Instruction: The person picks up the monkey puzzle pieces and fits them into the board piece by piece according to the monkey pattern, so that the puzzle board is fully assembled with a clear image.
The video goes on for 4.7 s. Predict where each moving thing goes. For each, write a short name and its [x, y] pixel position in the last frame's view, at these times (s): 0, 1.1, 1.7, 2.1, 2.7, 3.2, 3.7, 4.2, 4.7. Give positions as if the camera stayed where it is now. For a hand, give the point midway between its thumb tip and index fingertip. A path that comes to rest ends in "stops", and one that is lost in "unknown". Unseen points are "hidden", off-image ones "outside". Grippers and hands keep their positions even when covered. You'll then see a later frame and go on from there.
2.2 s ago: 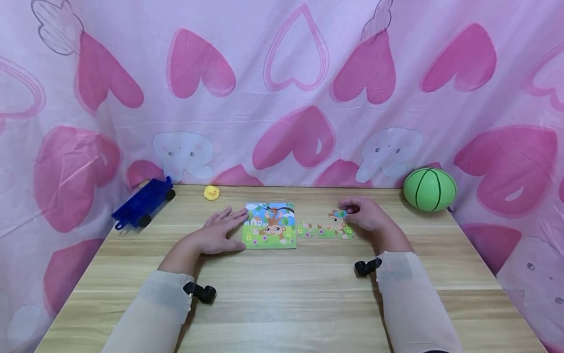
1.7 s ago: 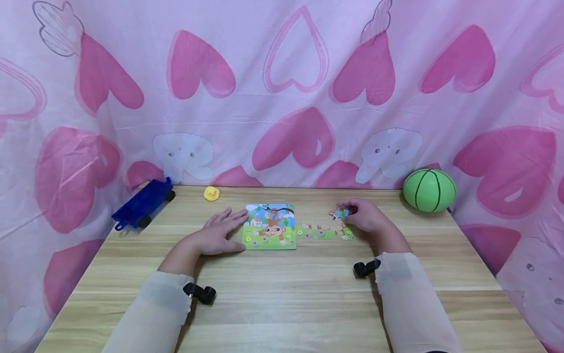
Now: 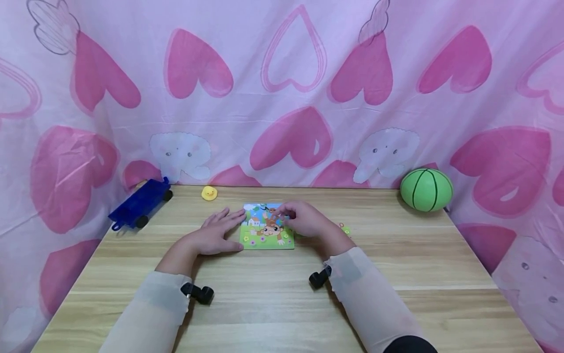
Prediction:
green corner puzzle piece with flowers: [304, 231] [304, 231] [304, 231] [304, 231] [302, 228] [296, 224] [273, 228] [252, 229] [252, 235]
right hand: [277, 221] [278, 226] [302, 221] [303, 229] [303, 228] [299, 219] [274, 223] [252, 222] [250, 228]

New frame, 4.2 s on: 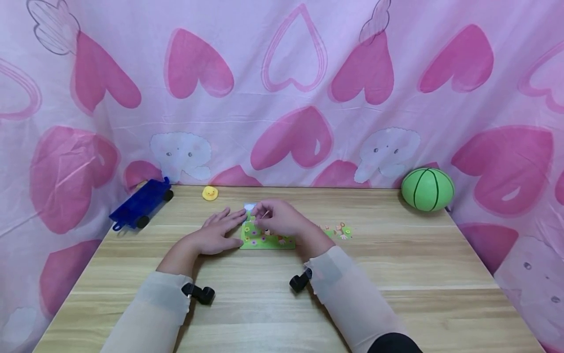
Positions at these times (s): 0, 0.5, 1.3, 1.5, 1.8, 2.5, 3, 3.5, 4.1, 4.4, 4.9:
green edge puzzle piece with pink flower: [329, 233] [329, 233] [329, 233] [329, 233] [329, 233] [329, 233] [329, 233] [329, 233] [329, 233] [322, 232] [317, 228]
right hand: [253, 222] [251, 228] [249, 241] [249, 241] [249, 241] [251, 240] [255, 233] [303, 215] [323, 231] [323, 233] [319, 230]

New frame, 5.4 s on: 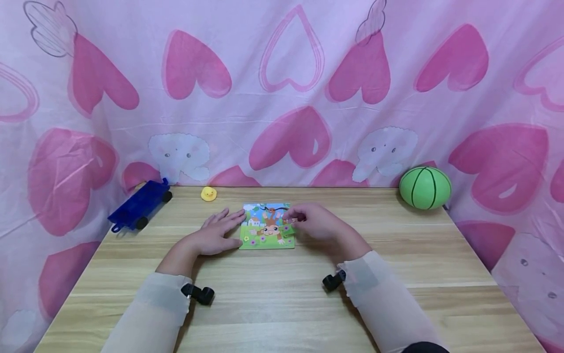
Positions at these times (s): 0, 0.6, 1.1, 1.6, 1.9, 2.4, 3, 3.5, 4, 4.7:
green edge puzzle piece with pink flower: [289, 225] [267, 233] [267, 237] stops
right hand: [288, 224] [265, 231] [265, 235] [265, 239] [264, 239] [266, 234] [313, 217] [348, 223] [345, 231] [341, 224]

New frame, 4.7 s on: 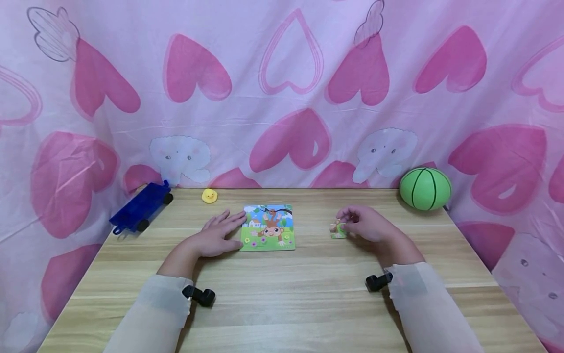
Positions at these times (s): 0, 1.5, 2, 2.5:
green corner puzzle piece with monkey arm: [338, 229] [284, 236] stops
right hand: [341, 225] [284, 231] [285, 237] [284, 237]

